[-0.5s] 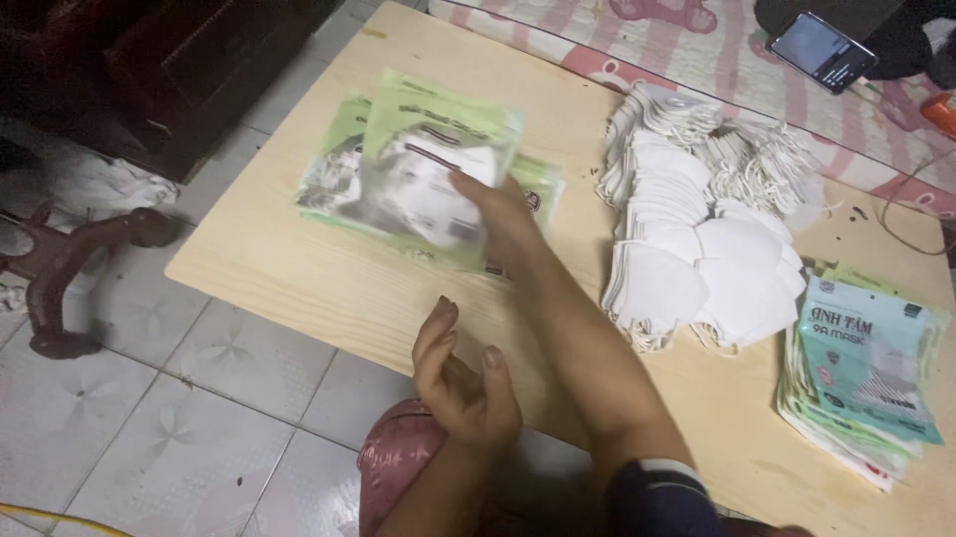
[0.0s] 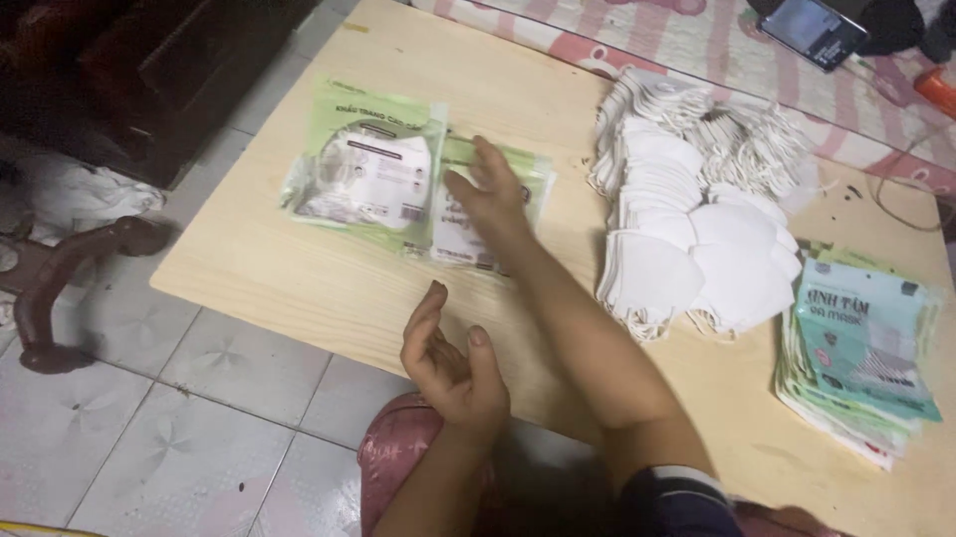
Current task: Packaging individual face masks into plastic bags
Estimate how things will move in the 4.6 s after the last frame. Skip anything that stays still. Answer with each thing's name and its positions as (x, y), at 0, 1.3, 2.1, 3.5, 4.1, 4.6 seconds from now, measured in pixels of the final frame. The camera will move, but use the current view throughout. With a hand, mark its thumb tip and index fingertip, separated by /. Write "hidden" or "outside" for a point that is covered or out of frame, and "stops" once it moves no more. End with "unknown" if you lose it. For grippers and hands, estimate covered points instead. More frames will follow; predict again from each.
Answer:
white folded face mask: (654, 277) (654, 277) (663, 281) (623, 324) hidden hidden
white folded face mask: hidden hidden hidden (696, 325) (650, 336) (643, 329)
left hand: (472, 327)/(433, 315) (618, 289)/(619, 282) (622, 283)/(620, 276) (616, 290)/(630, 286) (625, 292)/(637, 291) (615, 294)/(630, 295)
right hand: (446, 173)/(477, 137) (671, 310)/(702, 250) (704, 299)/(703, 290) (735, 310)/(734, 304) (669, 321)/(668, 320) (676, 299)/(702, 266)

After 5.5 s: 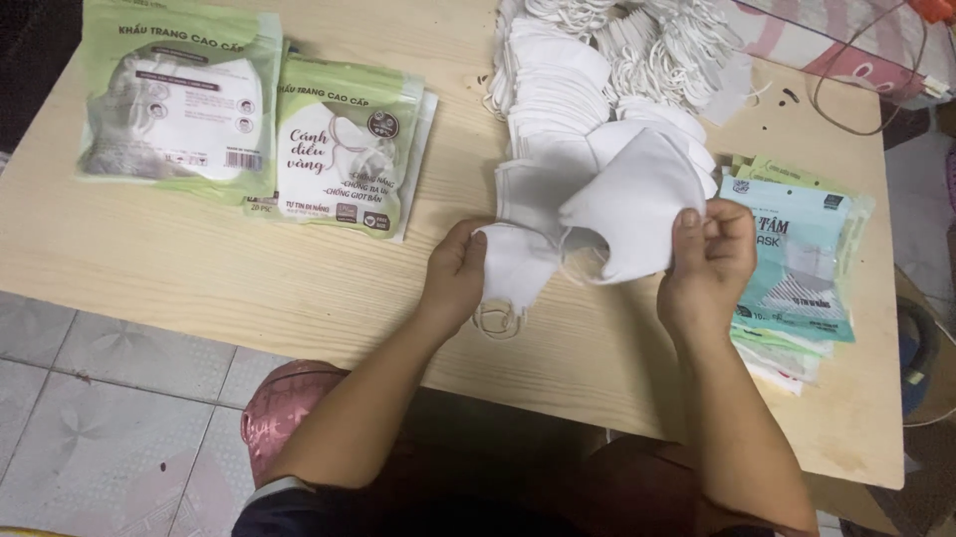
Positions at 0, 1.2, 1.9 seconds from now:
white folded face mask: (633, 206) (531, 282) (528, 271)
left hand: (474, 231)/(495, 226) (487, 231)/(512, 235) (498, 253)/(519, 238)
right hand: (698, 217)/(706, 214) (558, 267)/(565, 259) (561, 246)/(558, 238)

